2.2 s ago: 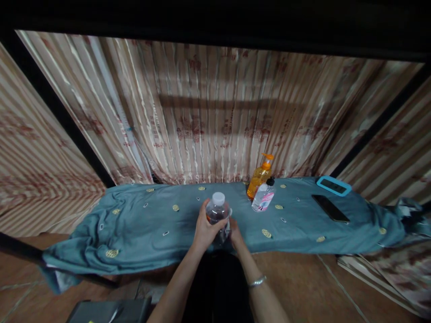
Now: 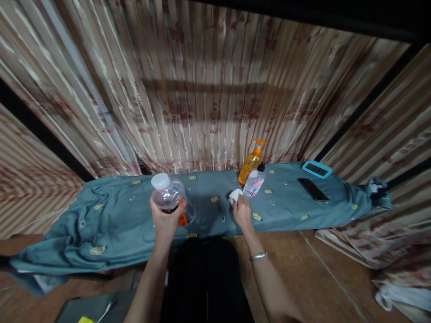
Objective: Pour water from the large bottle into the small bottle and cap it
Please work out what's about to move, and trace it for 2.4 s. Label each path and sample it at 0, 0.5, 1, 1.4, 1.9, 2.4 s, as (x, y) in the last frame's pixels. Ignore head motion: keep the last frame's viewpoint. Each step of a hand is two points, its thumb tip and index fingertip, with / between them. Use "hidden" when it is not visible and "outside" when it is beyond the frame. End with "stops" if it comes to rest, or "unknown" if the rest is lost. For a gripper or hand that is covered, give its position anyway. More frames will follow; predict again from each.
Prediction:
large clear bottle with white cap and orange-black label: (173, 201) (169, 191) stops
white wipe: (234, 196) (195, 213) (212, 207) (227, 203) (192, 209) (228, 206)
left hand: (186, 200)/(160, 189) (180, 190)/(159, 181) (182, 198)/(165, 191) (182, 197)/(170, 194) (184, 203)/(170, 199) (181, 208)/(166, 198)
right hand: (228, 200)/(231, 195) (194, 222)/(194, 214) unknown

